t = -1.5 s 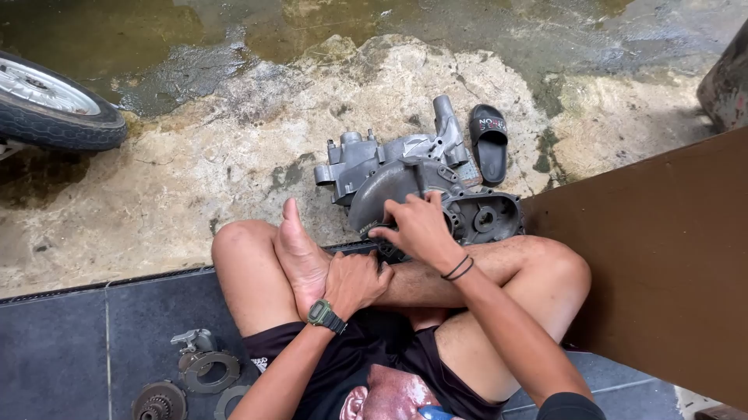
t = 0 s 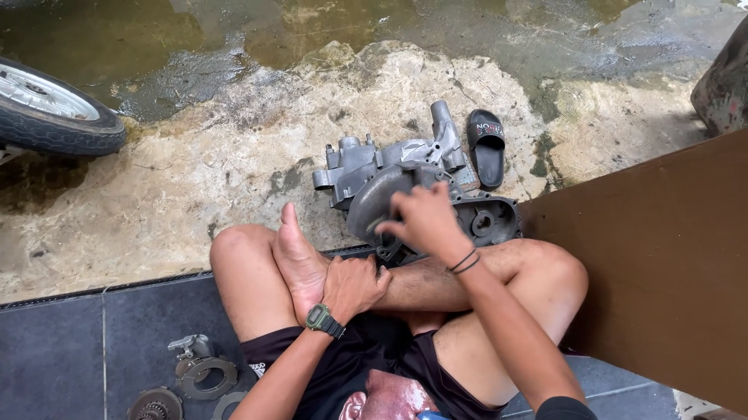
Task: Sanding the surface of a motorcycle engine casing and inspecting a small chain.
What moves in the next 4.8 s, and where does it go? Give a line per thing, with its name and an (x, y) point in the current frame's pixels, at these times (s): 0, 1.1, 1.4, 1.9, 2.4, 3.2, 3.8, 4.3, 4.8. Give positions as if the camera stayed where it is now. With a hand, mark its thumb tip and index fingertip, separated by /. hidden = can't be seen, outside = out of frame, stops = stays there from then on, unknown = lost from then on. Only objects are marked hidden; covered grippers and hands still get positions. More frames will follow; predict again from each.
small piece of sandpaper: (375, 226) (388, 201) (399, 184) (390, 198) (367, 223) (368, 222) (366, 221) (391, 194) (391, 197)
right hand: (379, 232)/(398, 215) (387, 207)/(408, 197) (401, 188)/(426, 183) (391, 202)/(411, 193) (367, 231)/(387, 217) (367, 228)/(389, 215) (366, 226)/(389, 212) (390, 198)/(412, 191) (388, 202)/(412, 194)

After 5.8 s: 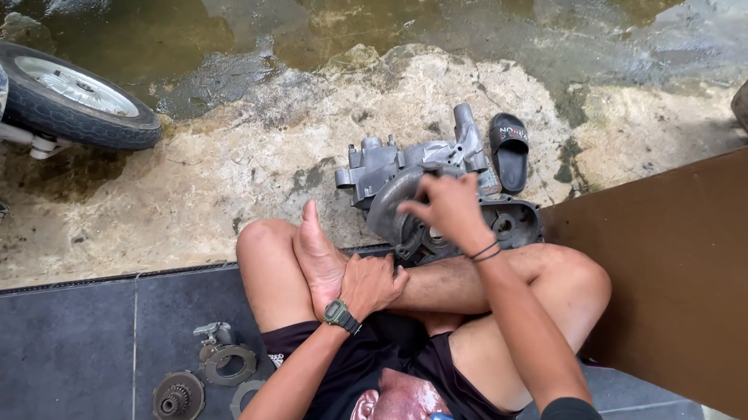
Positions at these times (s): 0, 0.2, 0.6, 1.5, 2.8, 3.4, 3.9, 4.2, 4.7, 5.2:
small piece of sandpaper: (400, 204) (396, 208) (395, 213) (390, 213) (414, 200) (424, 195) (401, 222) (404, 216) (409, 206) (418, 189)
right hand: (397, 208)/(422, 201) (399, 214)/(422, 205) (395, 218)/(417, 208) (390, 217)/(412, 207) (413, 207)/(437, 198) (423, 199)/(448, 195) (401, 229)/(424, 217) (404, 222)/(428, 210) (407, 212)/(430, 205) (417, 196)/(442, 187)

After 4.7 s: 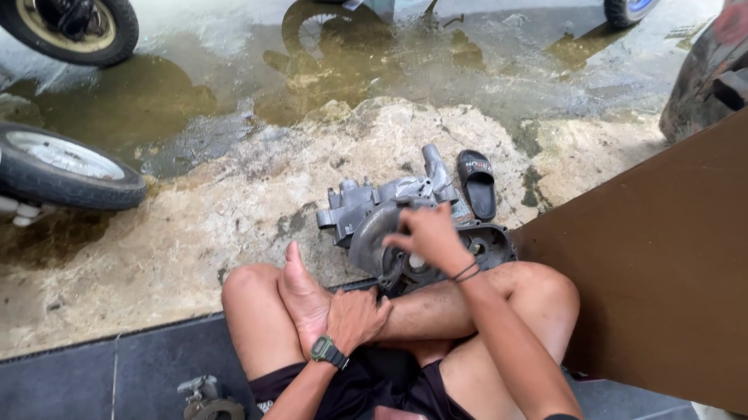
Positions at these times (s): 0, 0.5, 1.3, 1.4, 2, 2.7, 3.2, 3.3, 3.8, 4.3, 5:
small piece of sandpaper: (385, 238) (392, 222) (384, 237) (365, 264) (385, 229) (391, 222) (375, 252) (374, 249) (391, 222) (387, 241) (396, 224)
right hand: (383, 244)/(404, 235) (391, 228)/(413, 219) (382, 242)/(404, 231) (369, 269)/(387, 255) (383, 235)/(405, 226) (391, 227)/(413, 221) (374, 259)/(395, 245) (374, 258)/(395, 242) (393, 226)/(416, 220) (385, 249)/(404, 234) (396, 231)/(419, 221)

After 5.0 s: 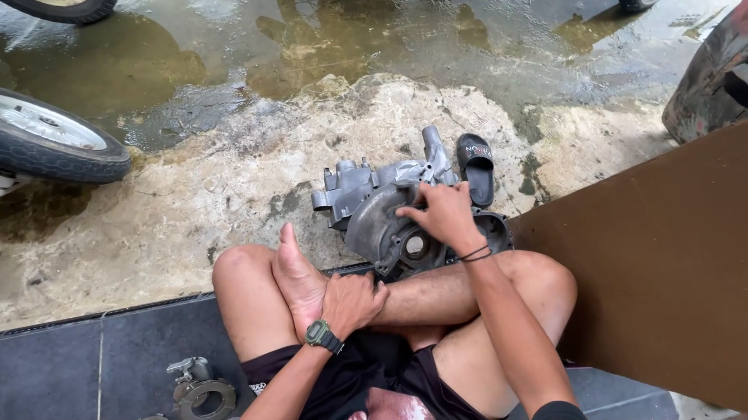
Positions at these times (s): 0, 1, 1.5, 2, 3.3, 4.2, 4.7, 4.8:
small piece of sandpaper: (396, 209) (376, 229) (394, 206) (375, 231) (377, 213) (390, 226) (376, 246) (398, 216)
right hand: (396, 215)/(419, 206) (375, 234)/(397, 225) (393, 212)/(416, 203) (376, 235)/(397, 224) (373, 215)/(399, 214) (388, 230)/(411, 222) (375, 253)/(397, 241) (397, 223)/(420, 216)

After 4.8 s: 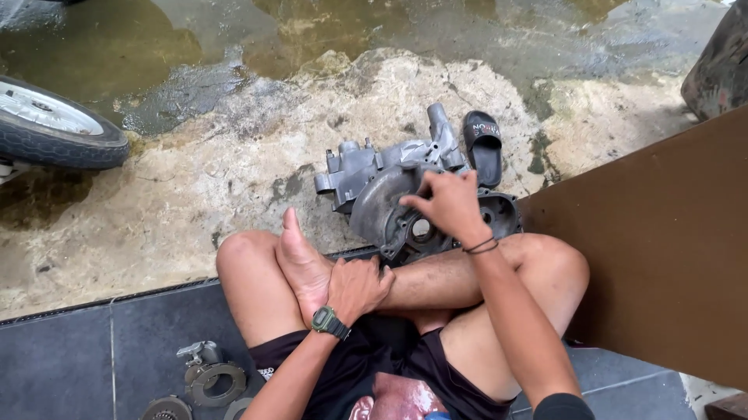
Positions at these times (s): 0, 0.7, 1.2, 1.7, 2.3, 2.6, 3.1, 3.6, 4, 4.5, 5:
small piece of sandpaper: (401, 197) (384, 209) (396, 191) (383, 209) (391, 194) (375, 214) (398, 188) (379, 221) (378, 220) (373, 228) (395, 194)
right hand: (400, 204)/(423, 197) (383, 213)/(408, 203) (395, 199)/(420, 189) (382, 214)/(405, 203) (390, 200)/(414, 195) (373, 221)/(398, 213) (399, 193)/(421, 191) (377, 228)/(403, 218) (374, 226)/(400, 219) (370, 235)/(393, 220) (393, 201)/(416, 196)

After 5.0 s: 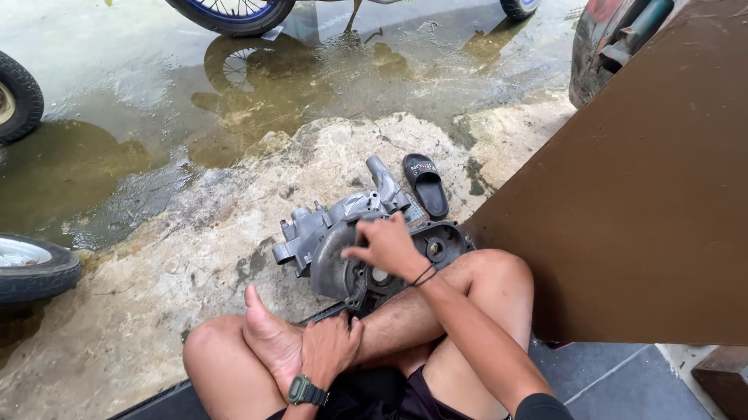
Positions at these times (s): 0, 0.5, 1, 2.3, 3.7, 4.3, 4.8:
small piece of sandpaper: (342, 251) (343, 256) (332, 285) (346, 242) (348, 241) (330, 285) (347, 249)
right hand: (341, 258)/(363, 247) (341, 262)/(361, 253) (332, 291)/(352, 275) (346, 247)/(368, 239) (349, 246)/(371, 238) (329, 292)/(352, 276) (348, 252)/(371, 244)

